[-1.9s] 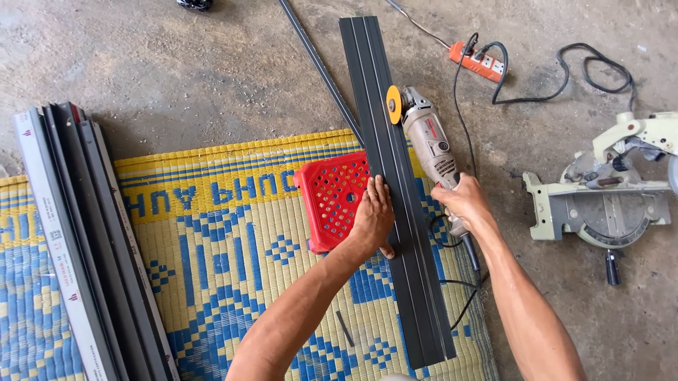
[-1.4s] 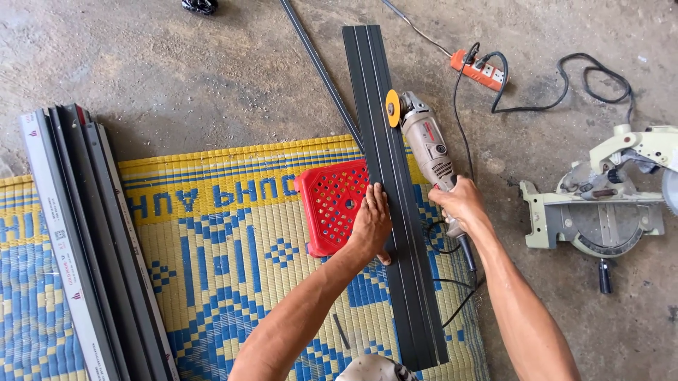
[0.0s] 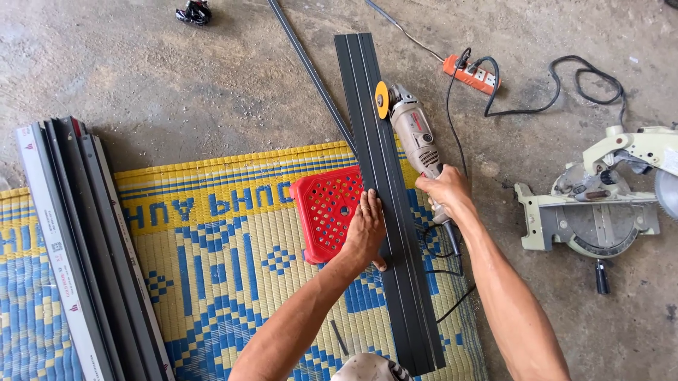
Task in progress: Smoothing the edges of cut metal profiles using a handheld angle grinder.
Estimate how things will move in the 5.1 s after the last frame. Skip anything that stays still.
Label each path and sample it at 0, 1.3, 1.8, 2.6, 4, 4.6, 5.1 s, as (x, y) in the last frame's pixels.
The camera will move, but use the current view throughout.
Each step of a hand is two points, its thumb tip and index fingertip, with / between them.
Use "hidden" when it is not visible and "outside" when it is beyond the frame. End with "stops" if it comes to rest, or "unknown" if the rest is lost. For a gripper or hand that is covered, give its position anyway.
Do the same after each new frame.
angle grinder with orange disc: (415, 138) (412, 124) (412, 117) (409, 109) (405, 96) (403, 84) (401, 82)
right hand: (418, 184)/(430, 187) (414, 170)/(424, 173) (413, 162)/(422, 166) (411, 154)/(418, 161) (406, 139)/(417, 145) (406, 129)/(416, 136) (404, 128)/(414, 134)

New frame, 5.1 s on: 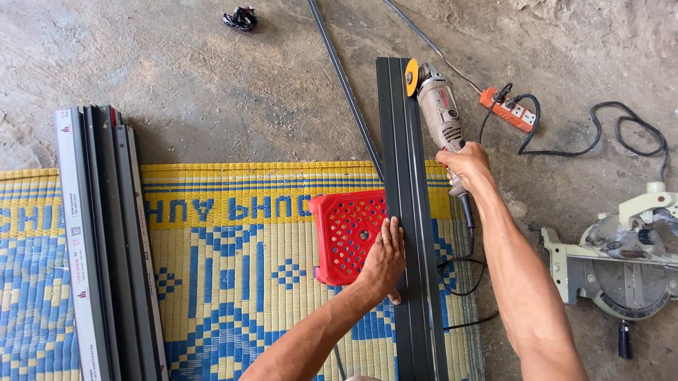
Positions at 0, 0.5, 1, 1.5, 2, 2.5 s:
angle grinder with orange disc: (441, 113) (441, 105) (439, 102) (437, 97) (440, 92) (460, 96)
right hand: (438, 160)/(446, 167) (435, 151)/(443, 158) (435, 148)/(443, 156) (434, 143)/(442, 150) (439, 134)/(449, 140) (453, 139)/(463, 140)

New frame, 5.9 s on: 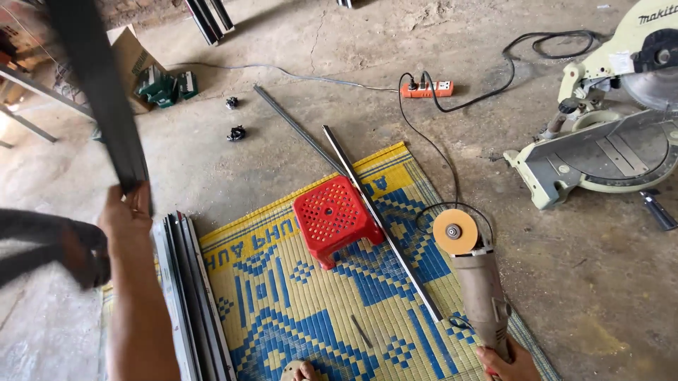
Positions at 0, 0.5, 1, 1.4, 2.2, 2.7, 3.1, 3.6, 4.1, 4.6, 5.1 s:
angle grinder with orange disc: (480, 288) (458, 287) (430, 285) (401, 284) (338, 283) (302, 322) (296, 329) (301, 311) (314, 282) (326, 244) (335, 221)
dark grey ribbed metal profile: (106, 95) (127, 157) (38, 332) (226, 302) (234, 317) (233, 340) (237, 343) (239, 341) (245, 334) (249, 331) (261, 317)
left hand: (120, 184)/(126, 184) (166, 177)/(155, 166) (74, 315)/(67, 301) (207, 324)/(219, 305) (208, 366)/(212, 352) (229, 367)/(223, 352) (234, 370)/(226, 355) (233, 371)/(228, 355) (235, 369)/(229, 355) stops

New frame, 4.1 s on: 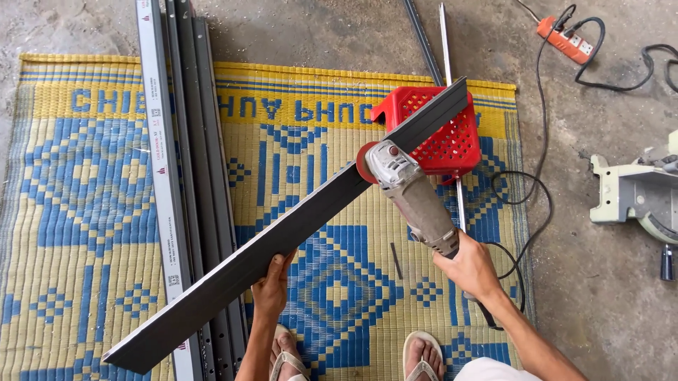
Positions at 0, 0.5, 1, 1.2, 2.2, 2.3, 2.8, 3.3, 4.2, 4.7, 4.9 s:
angle grinder with orange disc: (414, 201) (452, 165) (475, 143) (481, 132) (439, 205) (422, 214) (406, 228) (427, 195) (513, 173) (505, 224) (481, 232)
dark grey ribbed metal profile: (300, 222) (305, 221) (315, 208) (317, 207) (300, 234) (306, 238) (308, 242) (314, 237) (337, 210) (357, 191) (354, 198)
left hand: (282, 260)/(270, 238) (283, 259)/(269, 236) (279, 257)/(256, 236) (278, 255)/(253, 236) (285, 268)/(268, 244) (295, 272)/(281, 249) (300, 278)/(293, 260) (301, 279)/(293, 261) (305, 256)/(315, 245) (240, 308)/(219, 277) (243, 316)/(236, 302)
right hand: (435, 254)/(444, 253) (469, 218)/(480, 222) (488, 198)/(494, 198) (494, 188)/(501, 188) (470, 265)/(477, 262) (460, 274)/(466, 267) (447, 283)/(450, 275) (461, 250)/(467, 242) (515, 233)/(517, 229) (515, 291)/(525, 298) (501, 302)/(508, 305)

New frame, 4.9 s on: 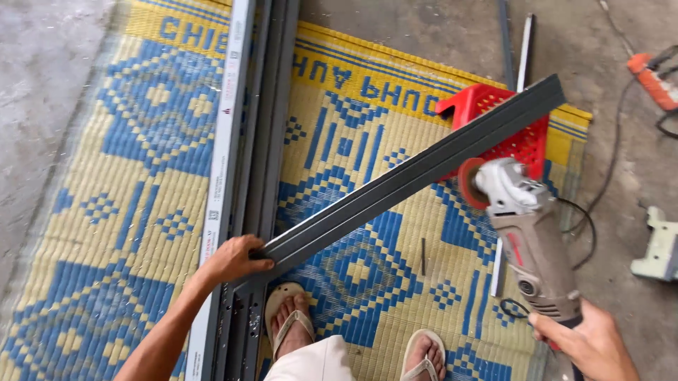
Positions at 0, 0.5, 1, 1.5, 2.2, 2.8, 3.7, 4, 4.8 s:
angle grinder with orange disc: (531, 243) (523, 214) (416, 233) (367, 280) (368, 258) (354, 277) (358, 267) (372, 243) (365, 246)
dark grey ribbed metal profile: (403, 182) (334, 181) (330, 185) (352, 174) (354, 164) (358, 164) stops
left hand: (272, 264)/(266, 251) (239, 300)/(230, 300) (260, 282)/(247, 286) (271, 286)/(259, 292) stops
right hand: (535, 316)/(540, 321) (523, 293)/(535, 305) (447, 297)/(451, 273) (401, 323)/(399, 298) (397, 301)/(400, 277) (399, 313)/(396, 282) (403, 300)/(400, 269) (410, 282)/(410, 259) (409, 278)/(407, 248)

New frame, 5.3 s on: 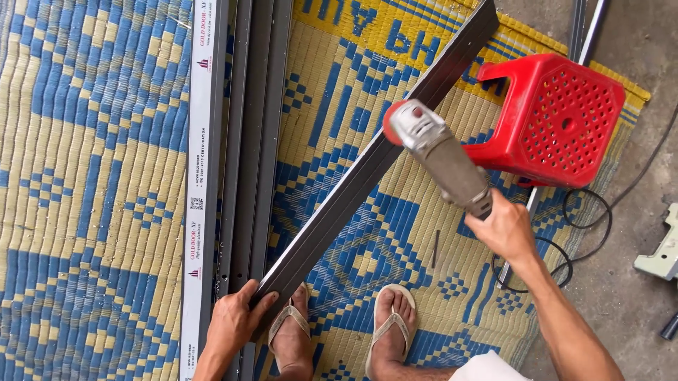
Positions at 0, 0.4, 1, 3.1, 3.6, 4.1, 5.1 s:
angle grinder with orange disc: (443, 161) (399, 232) (363, 241) (390, 179) (458, 106) (462, 144) (387, 293)
dark grey ribbed metal profile: (369, 169) (353, 183) (329, 196) hidden (274, 208) (284, 213) (307, 226)
left hand: (274, 297)/(260, 299) (229, 325)/(217, 327) (198, 345)/(188, 340) unknown
right hand: (470, 216)/(478, 204) (437, 286)/(441, 262) (410, 290)/(413, 259) (435, 227)/(437, 214) (466, 170)/(477, 167) (462, 205)/(473, 206) (424, 341)/(426, 315)

